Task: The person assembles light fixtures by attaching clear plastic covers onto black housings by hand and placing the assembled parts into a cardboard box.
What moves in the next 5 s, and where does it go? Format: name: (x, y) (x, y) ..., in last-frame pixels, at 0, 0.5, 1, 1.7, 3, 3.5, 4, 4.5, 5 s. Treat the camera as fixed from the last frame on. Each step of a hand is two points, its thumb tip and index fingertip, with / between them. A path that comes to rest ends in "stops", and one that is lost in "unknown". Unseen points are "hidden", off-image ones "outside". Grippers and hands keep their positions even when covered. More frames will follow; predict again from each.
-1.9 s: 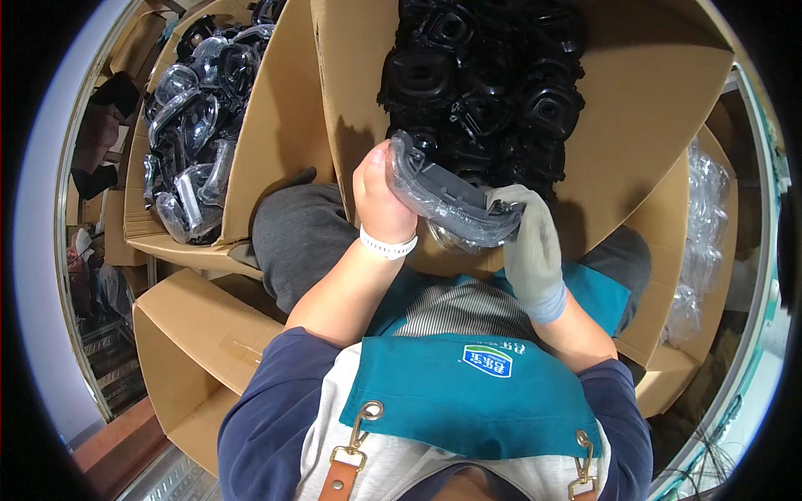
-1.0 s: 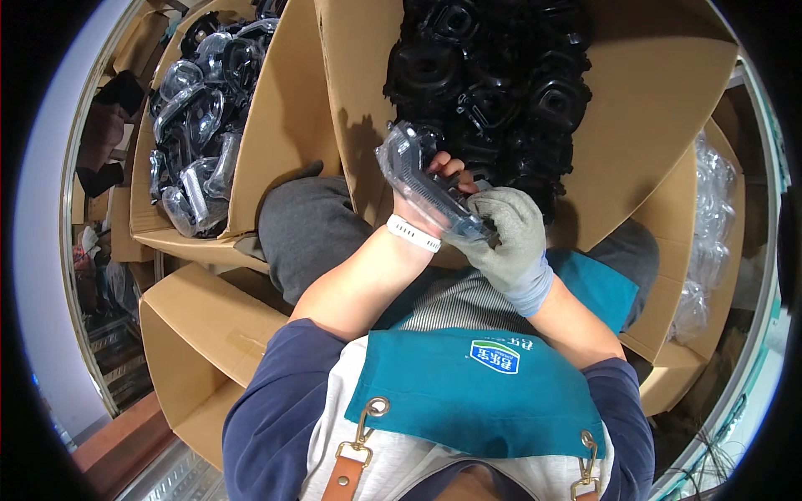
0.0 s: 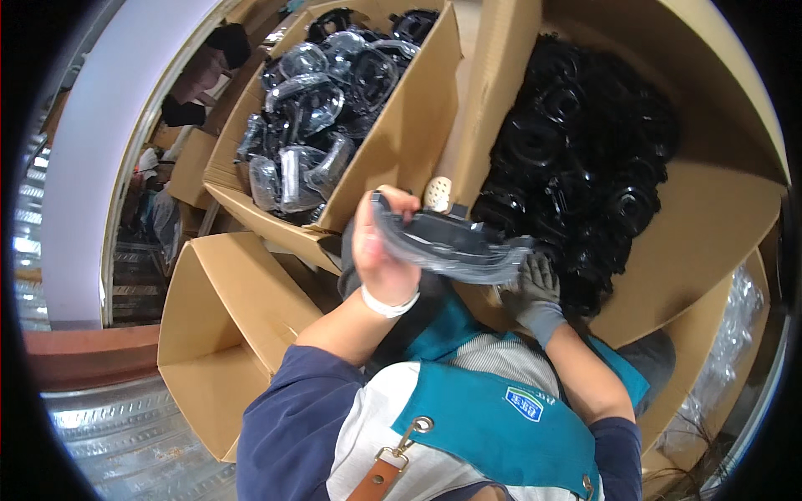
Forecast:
black housing with clear cover: (451, 244) (338, 30) (380, 49) hidden hidden hidden hidden hidden hidden
clear plastic cover: (508, 291) (511, 280) (566, 243) (664, 252) (645, 267) (671, 275) (632, 259) (628, 245) (610, 226)
black plastic housing: (531, 140) (531, 140) (531, 140) (522, 135) (643, 262) (656, 264) (637, 272) (632, 261) (615, 235)
left hand: (372, 236)/(395, 217) (287, 43)/(308, 27) (367, 63)/(352, 57) (519, 156)/(493, 154) (632, 289)/(623, 212) (639, 300)/(624, 207) (636, 281)/(620, 214) (618, 241)/(617, 224) (592, 171)/(621, 182)
right hand: (505, 287)/(523, 254) (507, 294)/(518, 258) (577, 255)/(579, 232) (702, 261)/(684, 223) (645, 308)/(659, 249) (665, 312)/(686, 259) (650, 280)/(649, 238) (640, 258)/(645, 236) (607, 313)/(673, 291)

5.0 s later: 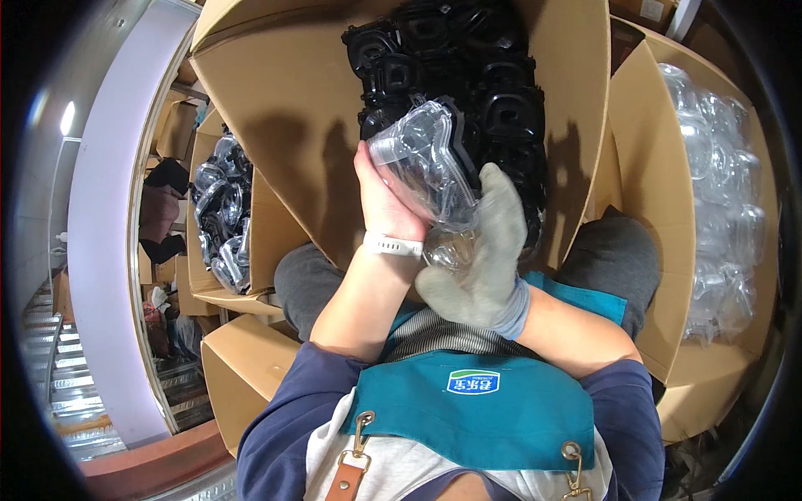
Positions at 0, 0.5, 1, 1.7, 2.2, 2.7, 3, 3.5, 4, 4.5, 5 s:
clear plastic cover: (424, 163) (410, 164) (411, 171) (435, 207) (388, 206) (398, 237) (409, 240) (333, 269) (337, 241) (196, 278) (210, 257)
black plastic housing: (424, 169) (412, 164) (415, 169) (438, 197) (391, 200) (403, 228) (411, 231) (342, 261) (339, 244) (198, 280) (211, 258)
left hand: (361, 138)/(412, 116) (339, 154)/(384, 119) (326, 159)/(372, 121) (351, 201)/(391, 169) (322, 170)/(368, 167) (356, 271)/(380, 184) (425, 267)/(389, 196) (411, 310)/(379, 153) (348, 232)/(354, 215) (181, 294)/(183, 279) (227, 264)/(216, 268)
right hand: (433, 250)/(486, 181) (449, 202)/(458, 201) (488, 182)/(482, 154) (450, 245)/(473, 212) (435, 252)/(463, 175) (453, 260)/(447, 216) (458, 253)/(453, 212) (468, 220)/(468, 197) (436, 251)/(446, 204) (447, 263)/(456, 216) (444, 261)/(456, 216)

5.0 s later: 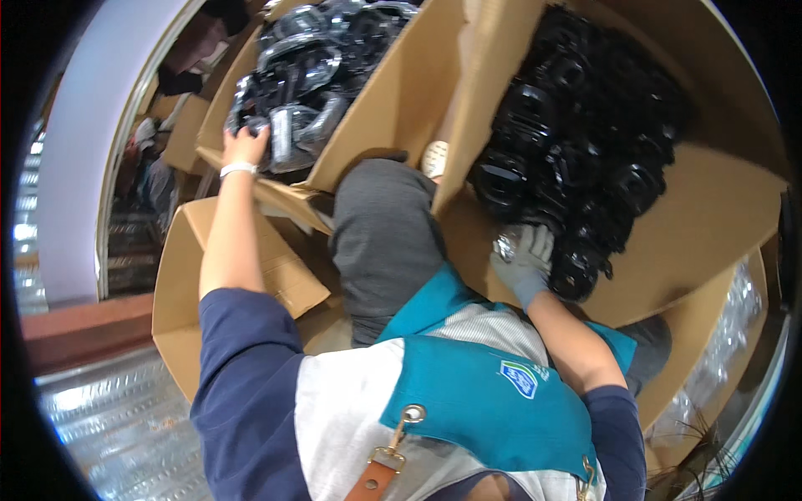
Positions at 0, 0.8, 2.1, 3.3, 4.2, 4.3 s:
clear plastic cover: (248, 110) (276, 144) stops
black plastic housing: (248, 113) (276, 144) stops
clear plastic cover: (509, 245) (650, 238) (612, 256) (620, 228) (586, 252) (590, 256)
black plastic housing: (501, 179) (494, 175) (593, 260) (619, 239) (597, 245) (602, 250)
left hand: (263, 129)/(244, 127) (486, 183)/(477, 188) (597, 250)/(584, 195) (582, 200)/(590, 199) (524, 166)/(553, 186) (524, 170)/(553, 190)
right hand: (498, 257)/(532, 224) (698, 253)/(668, 203) (611, 280)/(642, 229) (569, 246)/(654, 223) (631, 260)/(619, 254) (636, 265)/(624, 260)

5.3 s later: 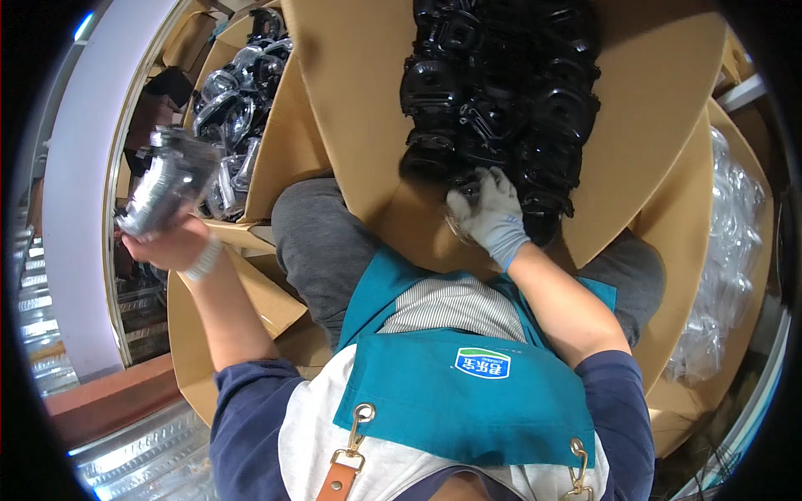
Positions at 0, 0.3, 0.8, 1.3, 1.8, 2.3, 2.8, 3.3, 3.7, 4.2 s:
clear plastic cover: (169, 185) (186, 188) (196, 175) (195, 184) stops
black plastic housing: (172, 183) (187, 190) (197, 177) (197, 186) stops
clear plastic cover: (464, 213) (473, 221) (470, 211) (461, 219) (486, 183) (609, 146) (520, 176) (516, 172) (508, 170) (507, 169)
black plastic housing: (482, 182) (482, 182) (482, 182) (482, 182) (482, 182) (457, 186) (498, 172) (482, 175) (499, 182) (501, 176)
left hand: (125, 239)/(135, 200) (161, 208)/(171, 182) (218, 175)/(186, 178) (200, 187)/(197, 193) (441, 213)/(440, 189) (452, 174)/(449, 158) (504, 183)/(474, 107) (491, 165)/(482, 128) (510, 175)/(494, 133) (483, 148)/(494, 123)
right hand: (458, 198)/(486, 166) (463, 241)/(474, 204) (465, 223)/(485, 195) (445, 240)/(463, 207) (499, 192)/(496, 171) (663, 146)/(623, 110) (544, 158)/(510, 130) (511, 192)/(540, 136) (511, 187)/(537, 138) (526, 176)/(532, 136)

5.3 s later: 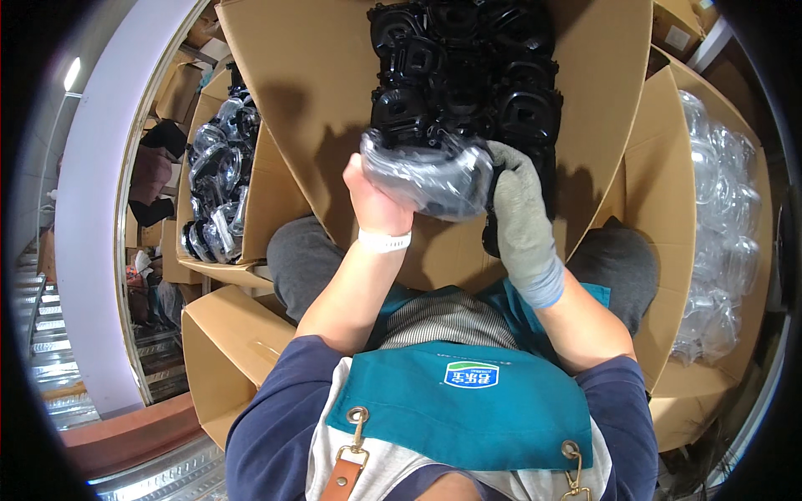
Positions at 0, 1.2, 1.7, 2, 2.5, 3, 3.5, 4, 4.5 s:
clear plastic cover: (427, 175) (424, 208) (397, 219) (403, 256) (431, 268) (423, 250) (466, 181) (183, 223) (193, 222)
black plastic housing: (429, 173) (429, 198) (401, 214) (405, 237) (429, 237) (424, 235) (465, 187) (183, 226) (193, 224)
left hand: (352, 150)/(387, 135) (349, 188)/(389, 177) (317, 188)/(338, 136) (346, 272)/(375, 193) (433, 302)/(386, 196) (326, 209)/(379, 183) (441, 238)/(401, 161) (172, 240)/(180, 231) (244, 216)/(220, 210)
right hand: (489, 174)/(482, 156) (445, 228)/(466, 225) (443, 252)/(437, 200) (452, 260)/(445, 222) (443, 289)/(445, 234) (434, 299)/(456, 259) (539, 201)/(496, 165) (470, 188)/(454, 187) (628, 182)/(587, 149)

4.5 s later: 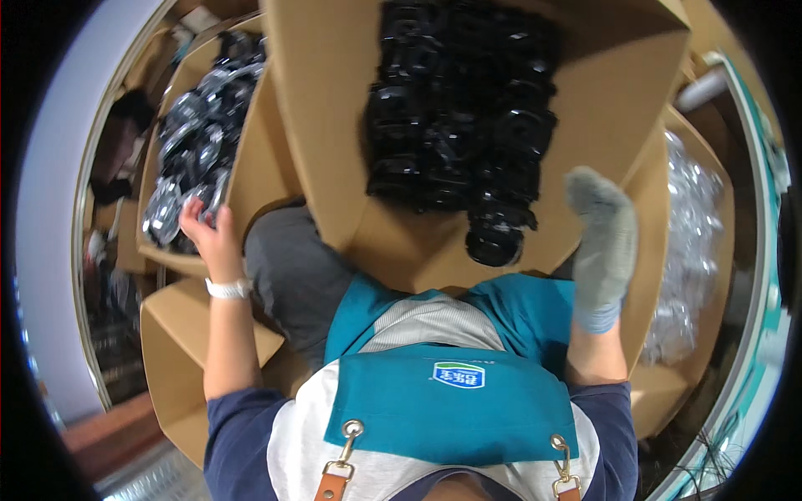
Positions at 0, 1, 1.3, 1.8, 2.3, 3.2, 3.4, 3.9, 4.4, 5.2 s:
stack of clear plastic covers: hidden (693, 238) (687, 233) (687, 232) (685, 229) (710, 240) (731, 261) (471, 274) (418, 234) (418, 234)
left hand: (221, 207)/(194, 199) (403, 210)/(395, 188) (395, 214)/(392, 196) (390, 212)/(390, 196) (400, 214)/(402, 200) (408, 208)/(415, 189) (436, 197)/(438, 179) (424, 236)/(452, 241) (394, 219)/(401, 219) (386, 210)/(395, 216)
right hand: (627, 213)/(593, 180) (702, 260)/(692, 253) (671, 243)/(681, 233) (680, 229)/(688, 215) (667, 228)/(683, 216) (719, 254)/(726, 232) (755, 301)/(752, 262) (475, 254)/(451, 241) (669, 222)/(680, 197) (673, 198)/(668, 195)

